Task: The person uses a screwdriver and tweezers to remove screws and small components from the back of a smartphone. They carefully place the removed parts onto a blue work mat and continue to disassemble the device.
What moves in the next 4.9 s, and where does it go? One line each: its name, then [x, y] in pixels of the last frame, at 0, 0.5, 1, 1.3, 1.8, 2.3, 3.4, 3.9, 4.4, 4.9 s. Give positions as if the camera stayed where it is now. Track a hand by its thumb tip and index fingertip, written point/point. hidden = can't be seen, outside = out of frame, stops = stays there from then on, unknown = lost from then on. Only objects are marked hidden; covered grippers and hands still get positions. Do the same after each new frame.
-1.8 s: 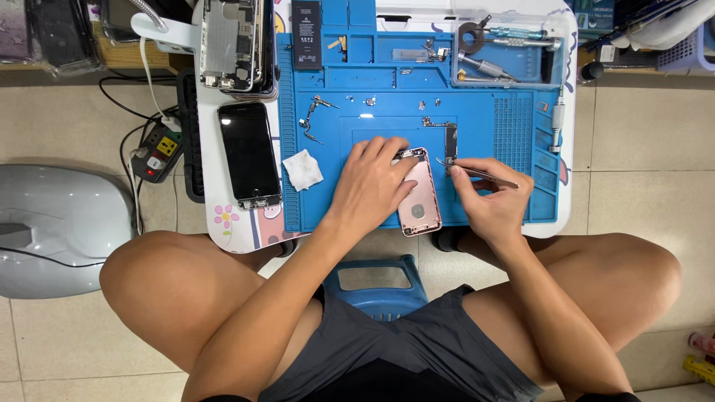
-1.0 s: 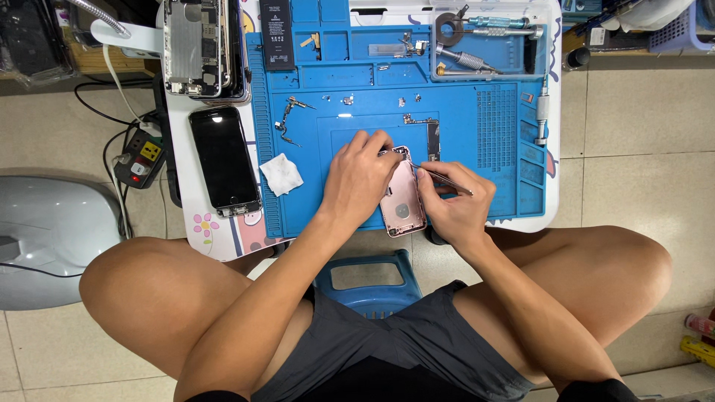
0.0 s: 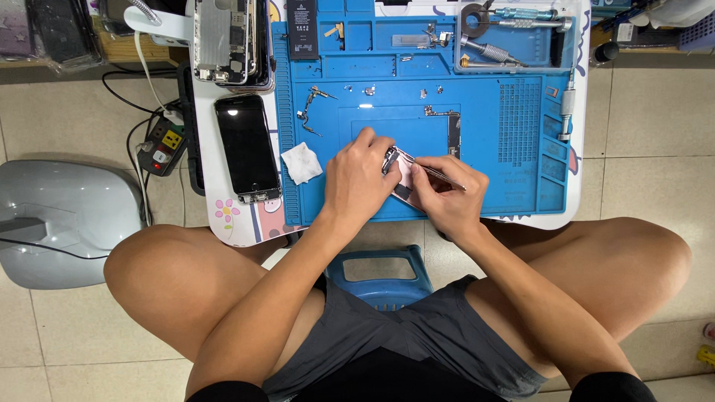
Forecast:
curved metal tweezers: [436, 173] [433, 171] [434, 172] [435, 173] [433, 172] [433, 172] [504, 133] stops
silver precision screwdriver: [567, 107] [567, 107] [567, 107] [567, 107] [567, 107] [567, 107] [567, 107] [569, 107] [544, 119] [440, 135]
left hand: [393, 166]/[390, 147] [392, 167]/[391, 147] [393, 166]/[391, 146] [393, 166]/[391, 147] [393, 166]/[391, 147] [393, 166]/[391, 146] [397, 165]/[393, 147] [396, 160]/[393, 145] [396, 161]/[393, 146] [395, 166]/[402, 138]
right hand: [416, 162]/[413, 163] [414, 160]/[414, 161] [412, 161]/[414, 162] [415, 160]/[415, 161] [413, 161]/[412, 162] [413, 161]/[412, 162] [499, 144]/[497, 124] [565, 119]/[570, 124] [558, 115]/[558, 114] [452, 128]/[446, 126]

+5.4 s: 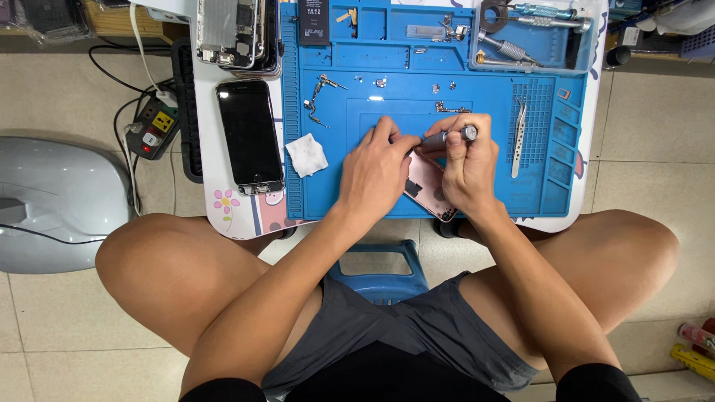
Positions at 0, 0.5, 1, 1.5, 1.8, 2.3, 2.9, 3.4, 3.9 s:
silver precision screwdriver: [446, 138] [445, 137] [441, 139] [439, 141] [430, 140] [430, 140] [431, 140] stops
right hand: [454, 133]/[451, 136] [449, 131]/[447, 136] [443, 130]/[444, 136] [422, 129]/[433, 122] [428, 131]/[426, 129] [423, 129]/[421, 120] [423, 126]/[423, 120] [425, 125]/[427, 123] [426, 129]/[427, 126]

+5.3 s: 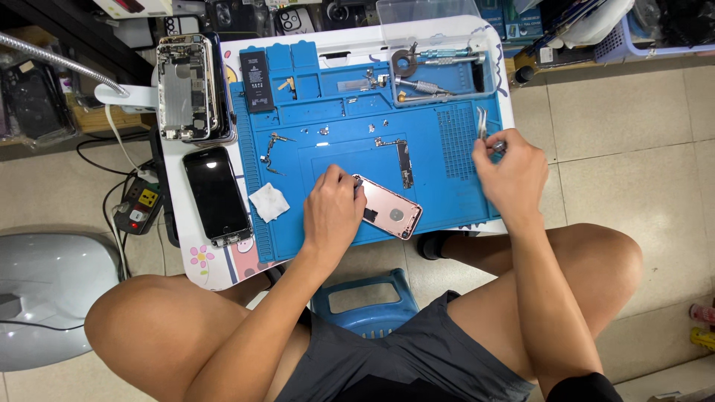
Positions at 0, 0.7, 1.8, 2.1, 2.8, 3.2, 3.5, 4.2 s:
pink phone back housing: [383, 208] [384, 206] [384, 207] [382, 207] [375, 206] [378, 195] [368, 200] [360, 231]
curved metal tweezers: [483, 134] [505, 144] [496, 141] [490, 137] [484, 150] stops
silver precision screwdriver: [497, 148] [518, 150] [509, 148] [511, 145] [390, 216] [402, 205] [401, 214] [496, 111]
left hand: [358, 188]/[353, 187] [356, 187]/[354, 191] [358, 189]/[353, 187] [353, 191]/[350, 175] [344, 186]/[342, 183] [355, 181]/[355, 160] [357, 174]/[357, 156] [360, 185]/[359, 183]
right hand: [478, 144]/[488, 149] [504, 153]/[508, 149] [503, 147]/[500, 145] [500, 140]/[503, 135] [381, 228]/[385, 207] [381, 220]/[392, 195] [365, 225]/[380, 200] [509, 102]/[496, 99]

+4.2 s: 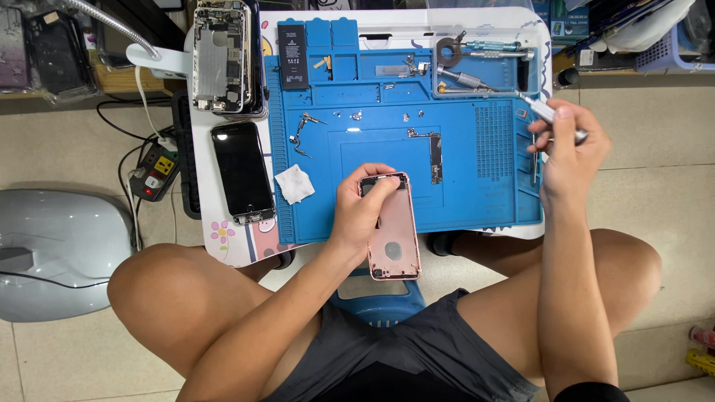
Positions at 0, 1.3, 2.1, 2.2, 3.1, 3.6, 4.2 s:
pink phone back housing: [390, 226] [402, 232] [406, 239] [407, 239] [401, 235] [399, 241] [395, 250]
curved metal tweezers: [536, 162] [534, 152] [520, 169] [497, 188] [441, 204] [441, 207] [438, 214]
silver precision screwdriver: [550, 116] [486, 79] stops
left hand: [396, 179]/[394, 176] [416, 195]/[411, 175] [419, 199]/[415, 179] [423, 208]/[414, 181] [416, 202]/[414, 180] [416, 208]/[415, 185] [413, 221]/[413, 198]
right hand: [561, 108]/[546, 103] [536, 126]/[541, 127] [519, 163]/[537, 132] [481, 184]/[477, 167] [428, 198]/[410, 182] [427, 200]/[412, 190] [424, 210]/[411, 217]

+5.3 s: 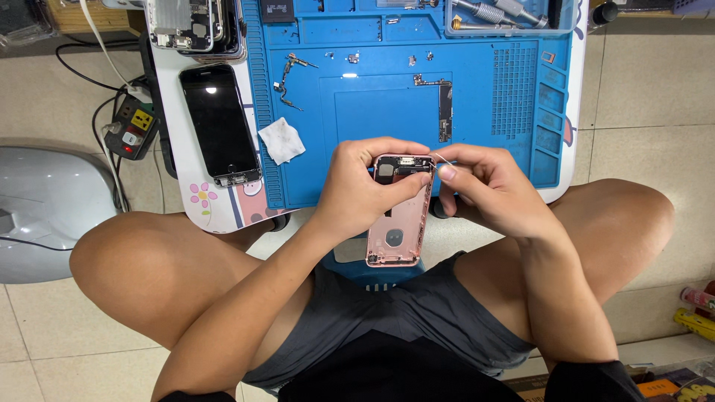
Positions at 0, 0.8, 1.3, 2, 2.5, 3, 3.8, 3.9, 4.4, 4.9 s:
left hand: [424, 178]/[428, 148] [419, 168]/[413, 139] [412, 168]/[405, 139] [420, 165]/[409, 141] [421, 167]/[411, 144] [418, 168]/[410, 145] [422, 170]/[415, 145] [422, 170]/[415, 145] [421, 177]/[423, 153] [416, 164]/[425, 151]
right hand: [438, 171]/[414, 170] [431, 179]/[425, 153] [446, 156]/[421, 140] [428, 163]/[407, 148] [431, 160]/[411, 151] [424, 161]/[404, 153] [428, 163]/[410, 156] [428, 164]/[409, 157] [433, 166]/[413, 161] [432, 170]/[414, 163]

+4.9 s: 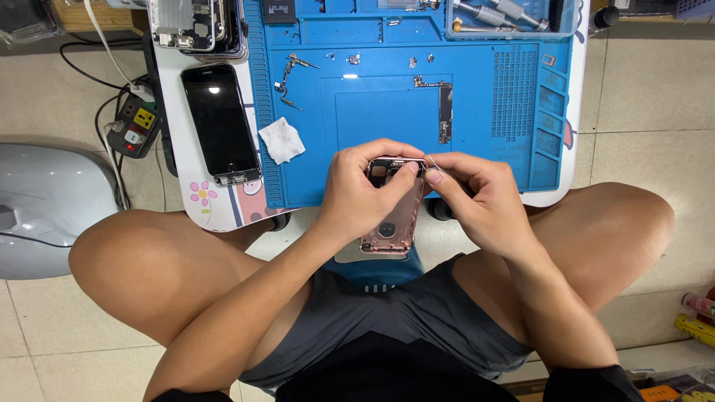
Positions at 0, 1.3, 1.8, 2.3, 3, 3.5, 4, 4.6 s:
pink phone back housing: [392, 208] [388, 217] [390, 217] [400, 220] [404, 222] [400, 160] [373, 126] [379, 126]
curved metal tweezers: [449, 176] [466, 169] [461, 171] [458, 168] [457, 165] [476, 130] [573, 117] [535, 124]
left hand: [415, 164]/[424, 152] [407, 172]/[413, 149] [410, 179]/[407, 156] [408, 173]/[407, 167] [413, 174]/[409, 165] [405, 151]/[396, 112] [378, 125]/[397, 95] [384, 125]/[399, 105]
right hand: [431, 171]/[414, 164] [439, 165]/[427, 154] [423, 176]/[425, 168] [421, 170]/[424, 170] [423, 170]/[425, 170] [439, 132]/[445, 130] [556, 109]/[557, 100] [526, 115]/[528, 106]

